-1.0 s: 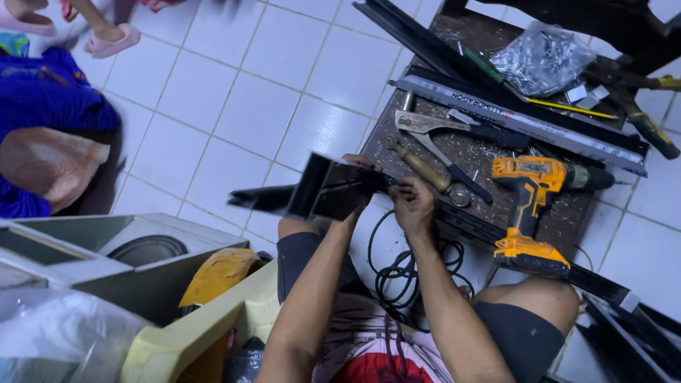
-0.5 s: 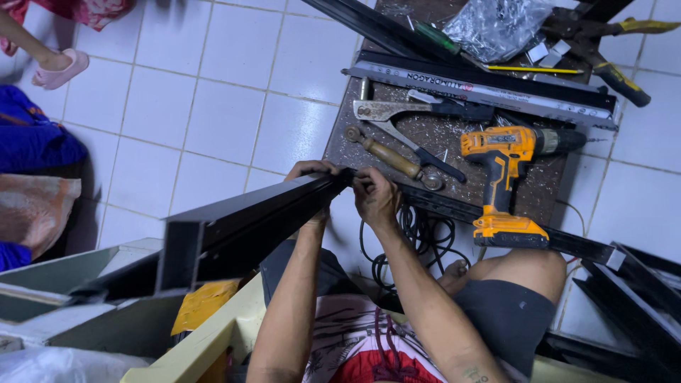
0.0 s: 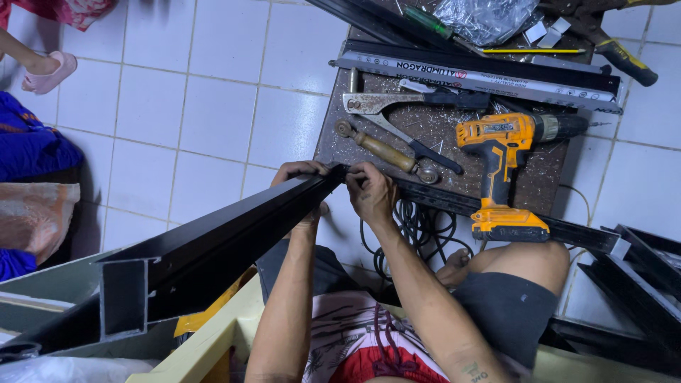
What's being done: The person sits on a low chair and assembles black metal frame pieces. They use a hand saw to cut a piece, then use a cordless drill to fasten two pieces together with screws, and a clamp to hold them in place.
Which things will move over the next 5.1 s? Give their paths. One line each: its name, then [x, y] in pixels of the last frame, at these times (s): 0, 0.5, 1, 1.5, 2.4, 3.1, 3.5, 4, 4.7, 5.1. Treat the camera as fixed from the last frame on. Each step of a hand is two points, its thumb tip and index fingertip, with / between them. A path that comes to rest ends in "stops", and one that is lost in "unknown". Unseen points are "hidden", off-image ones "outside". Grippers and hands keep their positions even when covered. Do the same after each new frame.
black metal frame: [234, 243] [239, 233] [320, 171] [340, 171] [278, 222] [263, 230] [251, 246] [228, 265] [211, 274] [222, 280]
hand rivet gun with dark handles: [392, 111] [392, 111] [400, 114] [439, 157] [361, 241] [360, 241] [357, 235] [365, 220] [366, 219] [361, 228]
left hand: [324, 210]/[311, 167] [309, 187]/[312, 169] [315, 191]/[335, 170] [343, 184]/[337, 167] [317, 180]/[313, 176] [320, 182]/[311, 178] [315, 183]/[309, 178] [311, 178]/[310, 175] [315, 182]/[313, 178] [308, 179]/[311, 178]
right hand: [349, 176]/[354, 172] [345, 180]/[342, 168] [400, 136]/[408, 123] [522, 122]/[507, 97] [362, 224]/[361, 218] [356, 227]/[359, 219] [357, 224]/[357, 213] [370, 218]/[374, 229] [365, 215]/[375, 228] [363, 248]/[343, 235]

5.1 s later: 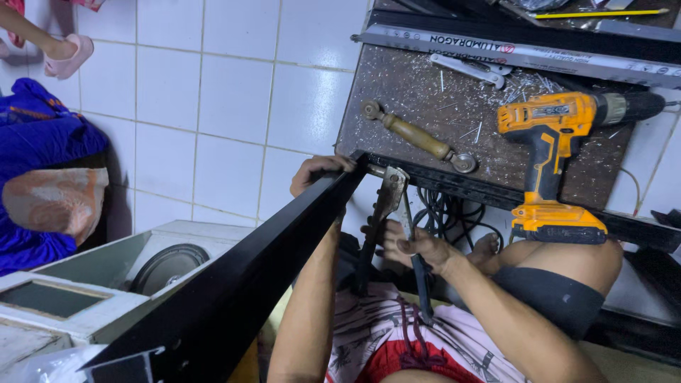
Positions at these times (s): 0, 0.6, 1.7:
black metal frame: [245, 277] [252, 257] [253, 267]
right hand: [392, 236]/[370, 221] [368, 226]/[361, 222] [377, 228]/[370, 216]

